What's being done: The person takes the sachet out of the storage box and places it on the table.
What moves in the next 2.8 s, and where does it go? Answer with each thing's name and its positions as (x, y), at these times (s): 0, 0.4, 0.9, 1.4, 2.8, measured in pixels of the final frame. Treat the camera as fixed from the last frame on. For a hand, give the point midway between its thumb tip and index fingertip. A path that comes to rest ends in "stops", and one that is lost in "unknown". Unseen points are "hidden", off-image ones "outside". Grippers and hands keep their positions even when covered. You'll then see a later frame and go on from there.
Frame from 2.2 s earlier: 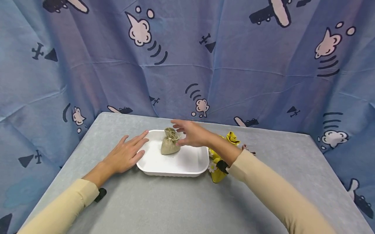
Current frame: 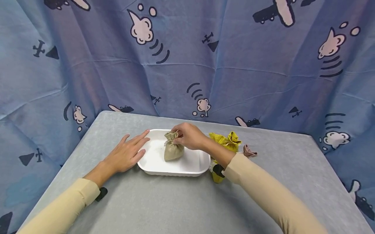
olive-beige drawstring sachet: (173, 148) (177, 140) (192, 127) (216, 119) (255, 133)
right hand: (178, 138) (183, 131) (198, 117) (226, 109) (266, 123)

